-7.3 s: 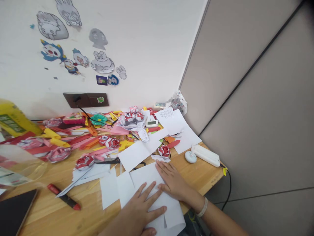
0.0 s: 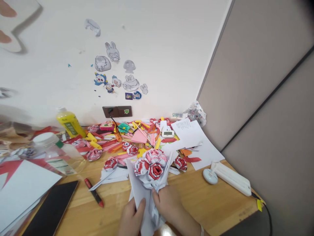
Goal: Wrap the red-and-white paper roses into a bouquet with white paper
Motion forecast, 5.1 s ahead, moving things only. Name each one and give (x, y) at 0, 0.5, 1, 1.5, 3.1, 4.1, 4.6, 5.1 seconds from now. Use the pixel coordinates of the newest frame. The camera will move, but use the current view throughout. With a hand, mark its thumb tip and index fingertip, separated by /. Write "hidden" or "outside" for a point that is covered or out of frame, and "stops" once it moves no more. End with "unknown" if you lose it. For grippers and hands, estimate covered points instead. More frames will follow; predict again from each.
white wrapping paper sheet: (142, 198) (144, 196) (148, 195) (145, 198) (130, 210) (134, 218) (133, 219) (135, 213)
red-and-white paper rose bouquet: (152, 170) (152, 170) (154, 170) (152, 169) (146, 171) (136, 180) stops
left hand: (146, 198)/(148, 205) (152, 194)/(150, 200) (155, 194)/(156, 196) (147, 197)/(146, 203) (128, 215)/(119, 228) (132, 208)/(131, 203) (131, 209)/(130, 207) (136, 208)/(139, 209)
right hand: (153, 190)/(155, 195) (153, 190)/(154, 193) (157, 193)/(157, 199) (155, 193)/(157, 201) (155, 195)/(155, 207) (146, 207)/(148, 212) (146, 206)/(147, 208) (146, 204)/(148, 207)

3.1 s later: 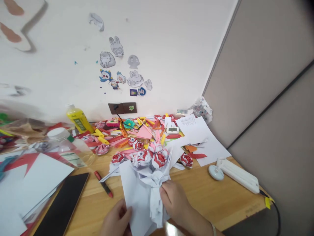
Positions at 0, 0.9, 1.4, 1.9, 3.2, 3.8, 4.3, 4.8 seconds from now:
white wrapping paper sheet: (137, 200) (142, 208) (141, 208) (142, 203) (150, 195) (156, 188) (154, 189) (158, 187)
red-and-white paper rose bouquet: (152, 165) (142, 173) (140, 172) (142, 172) (143, 170) (139, 175) (126, 174) (129, 166)
left hand: (136, 204)/(128, 216) (139, 199)/(138, 194) (138, 200)/(137, 198) (143, 199)/(146, 200) (150, 192)/(146, 181) (151, 197)/(146, 185) (140, 194)/(131, 185) (141, 190)/(135, 176)
right hand: (161, 188)/(161, 198) (153, 198)/(155, 203) (152, 197)/(153, 199) (153, 196)/(154, 198) (153, 196)/(152, 196) (149, 194)/(146, 194) (164, 188)/(160, 183) (160, 181)/(163, 167)

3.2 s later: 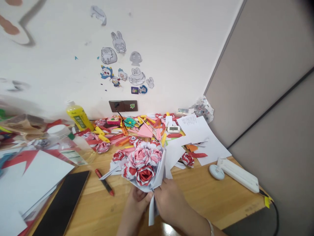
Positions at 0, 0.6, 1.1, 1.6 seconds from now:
white wrapping paper sheet: (151, 193) (157, 187) (155, 187) (160, 186)
red-and-white paper rose bouquet: (144, 168) (140, 174) (128, 173) (131, 164)
left hand: (152, 191)/(147, 180) (153, 196)/(147, 184) (141, 193)/(132, 183) (143, 188)/(137, 175)
right hand: (155, 194)/(153, 194) (151, 192)/(147, 192) (166, 187)/(162, 182) (162, 180)/(165, 166)

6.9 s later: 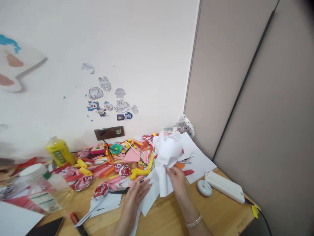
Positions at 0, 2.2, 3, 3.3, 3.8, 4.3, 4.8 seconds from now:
white wrapping paper sheet: (166, 163) (136, 198) (166, 183) (146, 193) (153, 192) (155, 187) (156, 187)
left hand: (138, 180)/(142, 177) (122, 202)/(120, 196) (135, 219)/(129, 194) (134, 195)/(141, 190) (146, 193)/(145, 187) (142, 183)/(143, 177) (148, 178)/(147, 173)
right hand: (168, 166)/(167, 172) (157, 196)/(157, 183) (163, 212)/(164, 191) (168, 194)/(174, 169) (168, 191)/(166, 185) (168, 182)/(166, 178) (162, 177)/(164, 169)

